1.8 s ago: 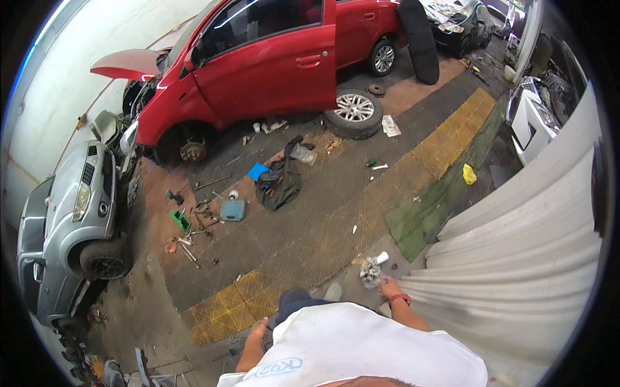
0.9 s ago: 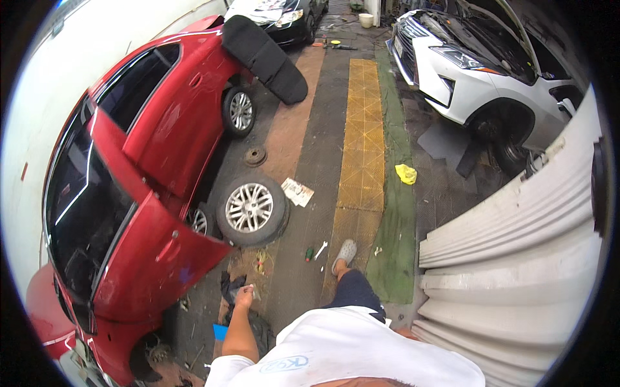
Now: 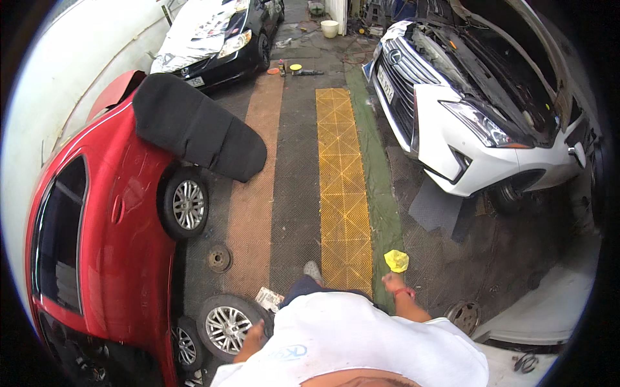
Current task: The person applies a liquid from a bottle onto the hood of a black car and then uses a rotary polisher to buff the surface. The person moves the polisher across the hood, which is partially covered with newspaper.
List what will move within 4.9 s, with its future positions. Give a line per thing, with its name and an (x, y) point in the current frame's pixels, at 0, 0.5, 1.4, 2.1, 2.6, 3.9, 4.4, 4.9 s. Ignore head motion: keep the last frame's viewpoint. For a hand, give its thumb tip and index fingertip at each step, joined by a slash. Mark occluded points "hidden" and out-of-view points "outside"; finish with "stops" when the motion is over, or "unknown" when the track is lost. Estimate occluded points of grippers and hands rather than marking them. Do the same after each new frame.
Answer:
black polish bottle with red cap: (283, 69) (283, 69) (283, 69) (283, 69) (277, 72) (292, 15) (248, 29) (253, 17)
left hand: (263, 319)/(266, 329) (266, 174)/(260, 182) (253, 99)/(251, 106) (244, 45)/(246, 39) (238, 49)/(239, 42) (262, 29)/(259, 33) (236, 34)/(234, 37) (243, 12)/(247, 14)
right hand: (382, 276)/(385, 276) (385, 247)/(387, 247) (343, 110)/(342, 112) (298, 69)/(301, 69) (279, 73)/(278, 70) (289, 12)/(294, 15) (247, 25)/(250, 28) (255, 13)/(253, 19)

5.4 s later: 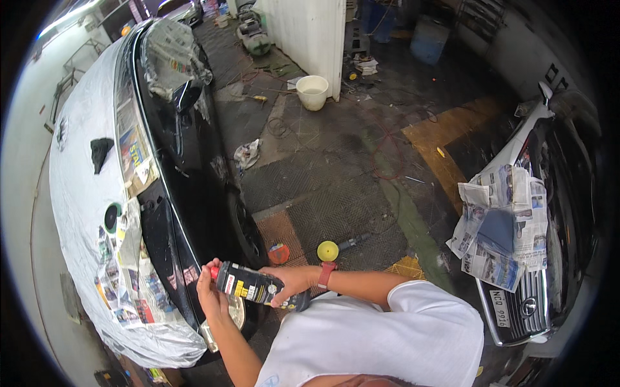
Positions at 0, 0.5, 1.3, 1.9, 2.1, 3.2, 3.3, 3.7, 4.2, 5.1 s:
black polish bottle with red cap: (260, 287) (257, 289) (258, 289) (268, 246) (322, 163) (221, 202) (221, 242) (267, 133) (230, 251) (233, 223)
left hand: (200, 269)/(210, 264) (202, 274)/(206, 265) (197, 273)/(206, 266) (210, 285)/(222, 275) (248, 323)/(251, 327) (281, 356)/(277, 359) (280, 354)/(278, 356) (285, 363)/(286, 365) (290, 365)/(290, 366) (297, 361)/(299, 363)
right hand: (274, 308)/(255, 282) (271, 307)/(254, 287) (270, 306)/(251, 287) (273, 264)/(272, 237) (306, 195)/(320, 162) (229, 196)/(235, 189) (222, 239)/(226, 233) (240, 156)/(259, 141) (244, 281)/(238, 245) (250, 237)/(246, 207)

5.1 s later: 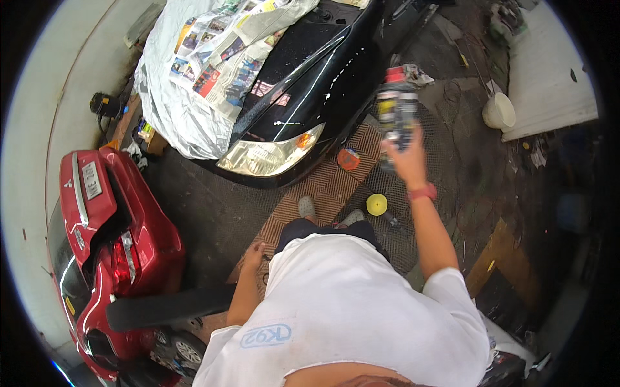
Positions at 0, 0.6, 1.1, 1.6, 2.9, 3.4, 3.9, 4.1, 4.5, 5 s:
black polish bottle with red cap: (397, 118) (436, 116) (428, 61) outside hidden hidden hidden hidden hidden (469, 3)
left hand: (263, 244)/(260, 245) (269, 242)/(264, 241) (269, 185)/(267, 186) (299, 186)/(297, 192) (386, 88)/(383, 99) (414, 74)/(413, 86) (435, 26)/(433, 37) (439, 24)/(438, 36) (452, 47)/(455, 61) (485, 48)/(474, 54)
right hand: (389, 142)/(412, 121) (436, 118)/(435, 120) (429, 55)/(430, 61) outside unknown

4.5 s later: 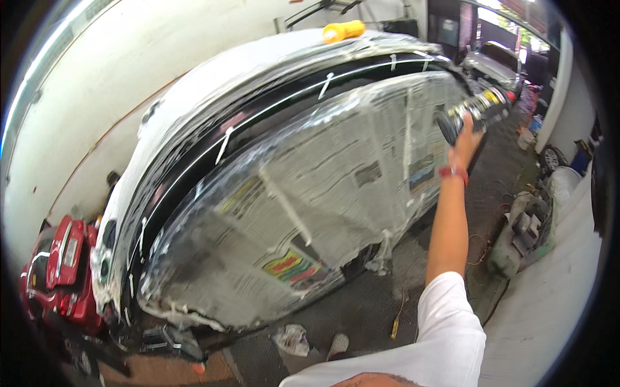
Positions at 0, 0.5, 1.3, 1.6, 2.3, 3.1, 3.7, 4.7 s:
black polish bottle with red cap: (475, 114) (299, 338) outside (107, 263) (151, 189) hidden hidden (127, 236)
rotary polisher with yellow pad: outside outside outside outside outside outside outside (127, 361)
left hand: (247, 368)/(249, 377) outside outside outside outside outside outside (126, 377)/(134, 366)
right hand: (468, 115)/(472, 115) (289, 368)/(291, 346) outside (95, 270)/(100, 260) (133, 203)/(133, 187) outside/(210, 384) outside outside/(152, 378)

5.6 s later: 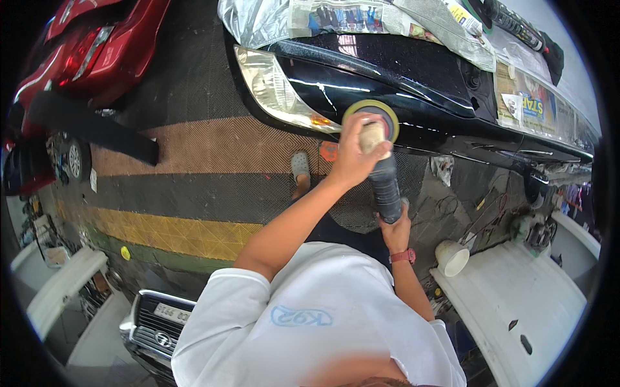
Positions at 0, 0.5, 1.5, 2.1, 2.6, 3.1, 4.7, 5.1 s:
rotary polisher with yellow pad: (378, 160) (283, 117) (314, 117) (315, 117) (338, 121) (277, 109) (452, 154) (355, 129)
left hand: (389, 144)/(376, 117) (260, 72)/(254, 67) (296, 62)/(297, 64) (299, 68)/(297, 69) (336, 68)/(335, 67) (254, 60)/(261, 62) (484, 129)/(484, 109) (364, 77)/(364, 78)
right hand: (379, 214)/(394, 201) (313, 182)/(329, 162) (329, 188)/(347, 167) (327, 192)/(345, 170) (333, 195)/(355, 178) (298, 177)/(316, 154) (394, 199)/(404, 195) (336, 195)/(356, 182)

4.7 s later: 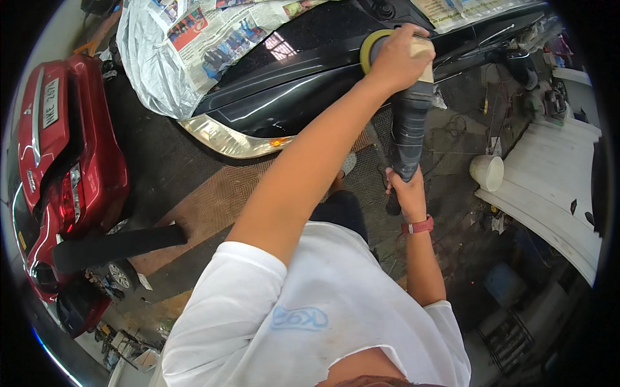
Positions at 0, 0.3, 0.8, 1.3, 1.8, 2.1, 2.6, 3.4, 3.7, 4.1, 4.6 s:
rotary polisher with yellow pad: (410, 102) (310, 133) (313, 148) (278, 164) (336, 143) (293, 152) (379, 119) (282, 158) (346, 134) (406, 118) (417, 111)
left hand: (426, 56)/(415, 34) (282, 88)/(285, 88) (293, 117)/(296, 114) (242, 143)/(255, 144) (367, 150)/(367, 136) (321, 151)/(316, 135) (414, 132)/(422, 119) (321, 170)/(328, 163) (379, 149)/(389, 144) (429, 118)/(432, 115) (436, 110)/(440, 107)
right hand: (383, 173)/(392, 162) (333, 196)/(345, 174) (340, 195)/(349, 179) (314, 192)/(319, 179) (319, 187)/(322, 177) (297, 190)/(302, 179) (338, 159)/(342, 153) (246, 197)/(250, 188) (303, 173)/(304, 165) (370, 138)/(367, 138) (388, 128)/(384, 128)

